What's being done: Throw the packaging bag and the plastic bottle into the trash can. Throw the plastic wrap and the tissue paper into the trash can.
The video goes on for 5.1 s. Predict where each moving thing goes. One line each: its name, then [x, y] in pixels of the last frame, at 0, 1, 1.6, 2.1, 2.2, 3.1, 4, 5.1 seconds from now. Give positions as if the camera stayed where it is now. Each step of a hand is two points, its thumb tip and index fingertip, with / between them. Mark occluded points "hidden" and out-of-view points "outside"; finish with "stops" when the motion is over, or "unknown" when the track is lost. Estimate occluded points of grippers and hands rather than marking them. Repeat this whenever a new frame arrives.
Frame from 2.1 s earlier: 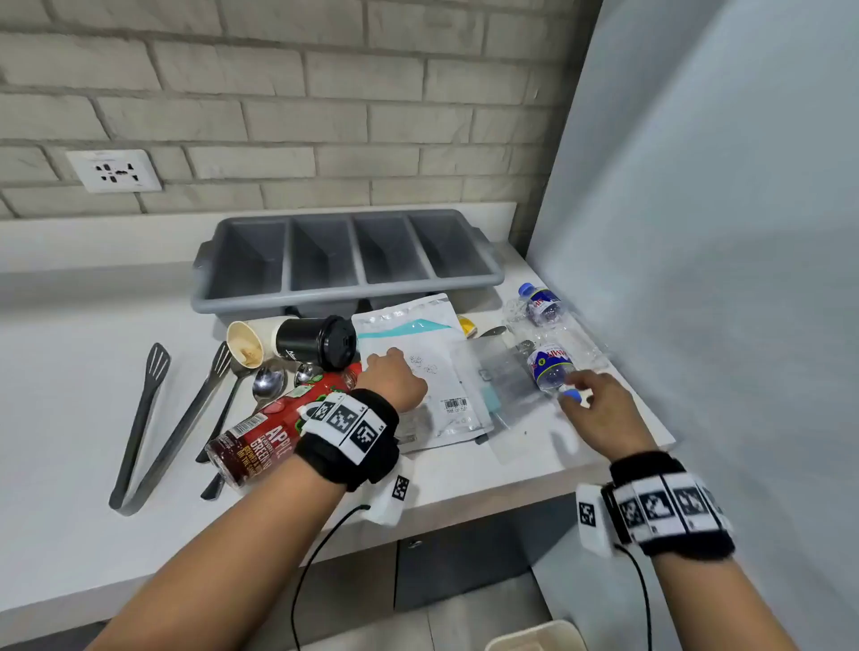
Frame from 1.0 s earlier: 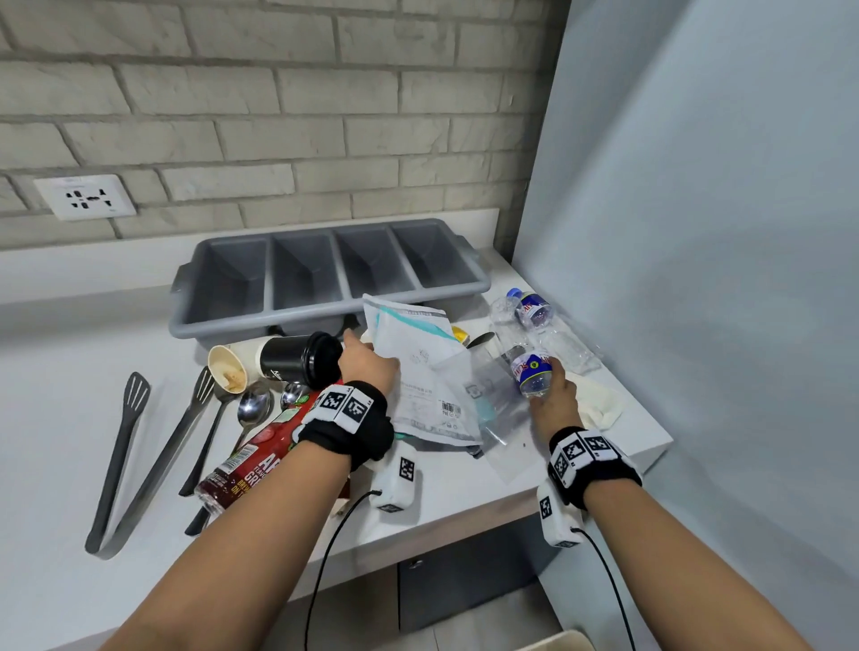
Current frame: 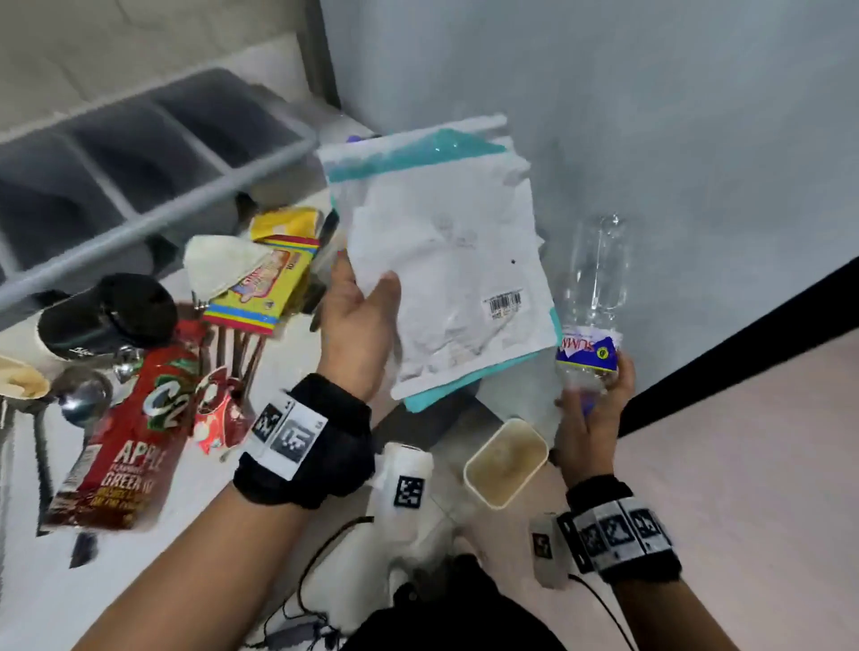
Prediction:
white and teal packaging bag: [440, 258] [564, 391] [533, 398] [533, 398] [533, 398] hidden hidden hidden
clear plastic bottle with blue and yellow label: [593, 311] [544, 458] [514, 453] [514, 453] [514, 453] [514, 453] [514, 453] hidden
clear plastic wrap: [368, 264] [368, 264] [368, 264] [368, 264] [368, 264] [389, 245] [522, 353] [513, 449]
crumpled white tissue paper: [476, 230] [476, 230] [476, 230] [476, 230] [476, 230] [459, 238] [578, 359] [527, 459]
left hand: [404, 283]/[393, 240] [495, 448]/[502, 436] [501, 440]/[502, 436] [537, 377]/[549, 368] [526, 320]/[539, 307] [385, 281]/[335, 235] [504, 351]/[502, 335] [509, 454]/[503, 438]
right hand: [573, 397]/[617, 357] [532, 502]/[544, 481] [529, 471]/[529, 463] [556, 386]/[547, 372] [554, 328]/[544, 311] [463, 268]/[467, 242] [560, 399]/[561, 387] [527, 466]/[523, 456]

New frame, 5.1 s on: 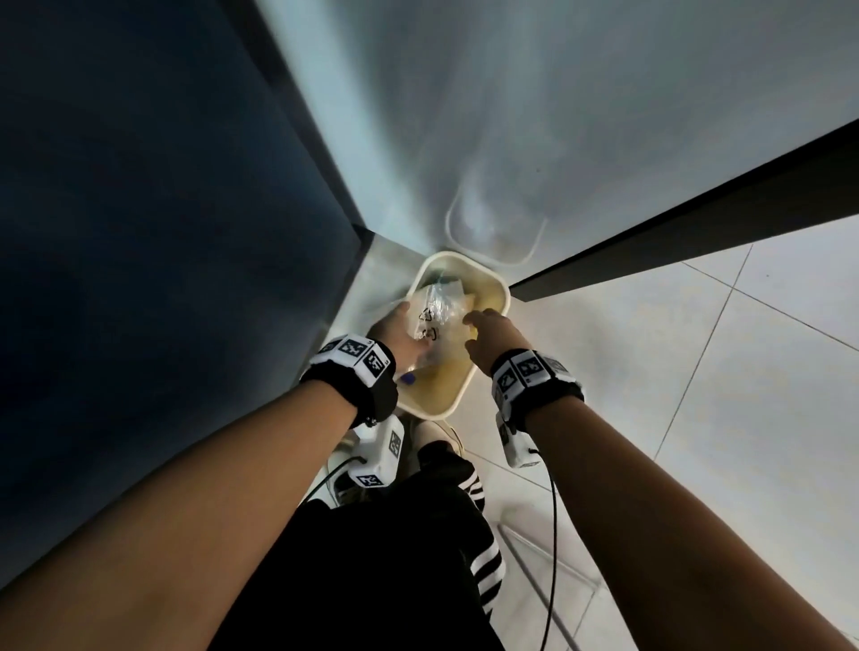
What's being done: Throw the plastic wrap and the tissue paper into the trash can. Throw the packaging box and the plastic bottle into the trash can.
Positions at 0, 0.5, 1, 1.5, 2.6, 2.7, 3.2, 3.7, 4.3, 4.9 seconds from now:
yellow package with rainbow stripes: hidden hidden hidden hidden hidden hidden hidden [300, 282] [413, 329] [410, 337]
clear plastic bottle with blue label and cap: hidden hidden hidden hidden hidden hidden hidden [593, 283] [455, 354] [441, 324]
flattened white paper cup: hidden hidden hidden hidden hidden hidden hidden [416, 305] [420, 368] hidden
left hand: [431, 340]/[416, 305] [375, 214]/[415, 142] unknown
right hand: [473, 341]/[463, 320] [505, 220]/[464, 192] unknown

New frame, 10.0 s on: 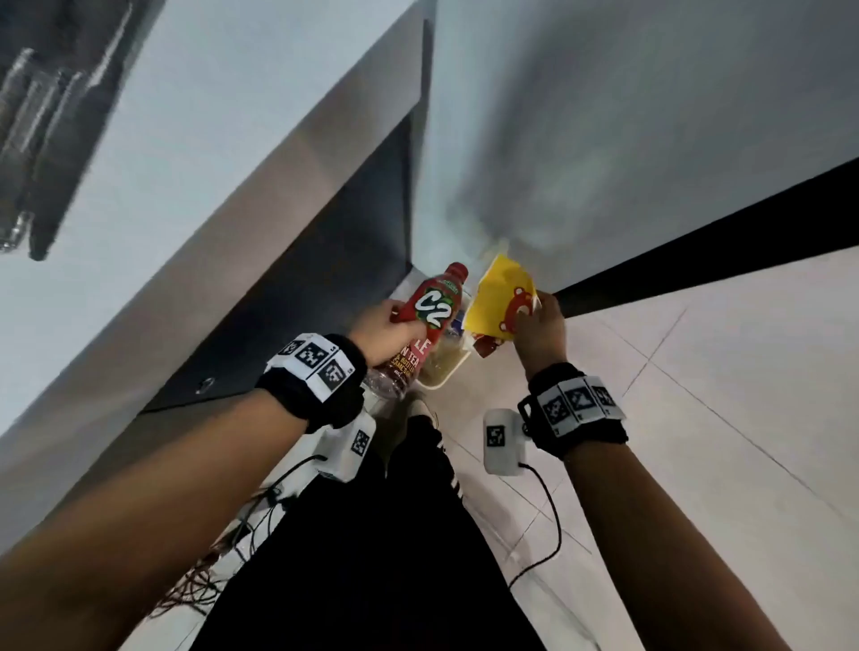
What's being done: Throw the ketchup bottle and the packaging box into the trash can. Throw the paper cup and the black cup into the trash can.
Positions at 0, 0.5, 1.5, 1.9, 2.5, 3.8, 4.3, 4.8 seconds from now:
red C2 drink bottle: [421, 326] [421, 356] [429, 340] stops
flattened yellow paper carton: [501, 297] [458, 346] [457, 317] stops
crushed red and white paper carton: [486, 344] [450, 372] hidden hidden hidden hidden hidden hidden
white paper cup: outside outside outside outside outside hidden outside [398, 322]
black lidded cup: outside outside outside outside outside outside [291, 146] [491, 334]
left hand: [432, 334]/[418, 317] [427, 360]/[412, 347] [441, 298]/[447, 293] [398, 214]/[403, 192] unknown
right hand: [519, 299]/[524, 293] [466, 352]/[473, 337] [467, 305]/[462, 293] [459, 201]/[451, 176] outside outside [262, 265]/[340, 127] [471, 371]/[516, 331]

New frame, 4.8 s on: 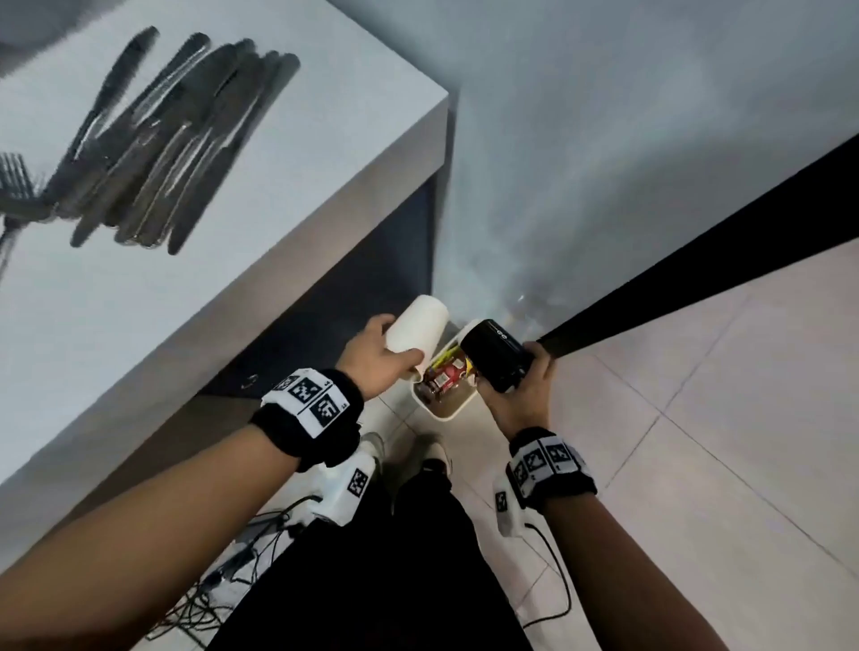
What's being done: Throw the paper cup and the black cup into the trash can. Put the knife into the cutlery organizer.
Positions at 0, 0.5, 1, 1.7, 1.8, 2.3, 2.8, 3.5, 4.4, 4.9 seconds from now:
white paper cup: [416, 333] [447, 364] [451, 361] [442, 372] stops
black lidded cup: [495, 354] [482, 378] [477, 364] stops
bunch of steel table knives: [132, 128] [132, 128] [132, 128] [132, 128] [132, 128] [132, 128] [143, 107] [156, 115] [176, 115] [151, 105]
bunch of steel table knives: [208, 145] [208, 145] [208, 145] [208, 145] [208, 145] [208, 145] [210, 144] [222, 163] [228, 153] [223, 145]
left hand: [419, 355]/[393, 320] [448, 370]/[438, 347] [454, 370]/[447, 352] [475, 333]/[476, 327] [477, 320]/[480, 314] [263, 123]/[267, 106] [80, 109]/[73, 86] [124, 158]/[118, 161] [124, 146]/[130, 154] [95, 141]/[101, 154]
right hand: [476, 382]/[516, 352] [464, 387]/[494, 380] [471, 376]/[482, 365] [495, 333]/[488, 324] [500, 320]/[493, 310] [486, 101]/[465, 83] [251, 99]/[230, 76] [237, 150]/[205, 119] [239, 122]/[232, 128] [251, 131]/[239, 121]

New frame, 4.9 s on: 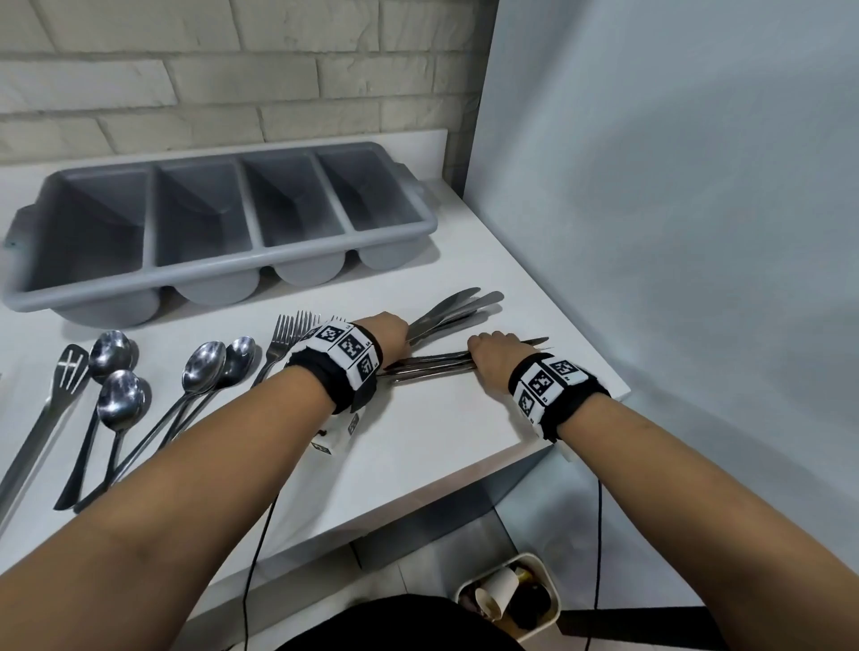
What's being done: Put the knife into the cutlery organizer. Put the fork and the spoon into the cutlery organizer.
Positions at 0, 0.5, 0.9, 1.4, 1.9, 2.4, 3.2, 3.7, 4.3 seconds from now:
bunch of steel table knives: [429, 325] [411, 302] [367, 250] [216, 227] [52, 233] [81, 247] [112, 246] stops
bunch of steel table knives: [459, 361] [456, 352] [455, 323] [321, 232] [137, 218] [122, 237] [136, 243] stops
bunch of steel spoons: [161, 409] [161, 409] [161, 409] [161, 409] [161, 409] [161, 409] [161, 409] [193, 396] [210, 394]
bunch of steel forks: [285, 342] [285, 342] [285, 342] [285, 342] [285, 342] [285, 342] [285, 342] [272, 393] [276, 394]
left hand: [403, 343]/[392, 345] [380, 323]/[377, 328] [363, 273]/[359, 300] [198, 261]/[216, 264] [39, 249]/[44, 248] [54, 261]/[54, 249] [88, 249]/[109, 233] [188, 381]/[182, 383] [188, 401]/[187, 401]
right hand: [489, 365]/[480, 353] [491, 351]/[479, 351] [492, 332]/[476, 322] [354, 271]/[342, 272] [137, 245]/[117, 245] [102, 256]/[82, 254] [148, 224]/[130, 208] [319, 385]/[273, 359] [309, 374]/[278, 364]

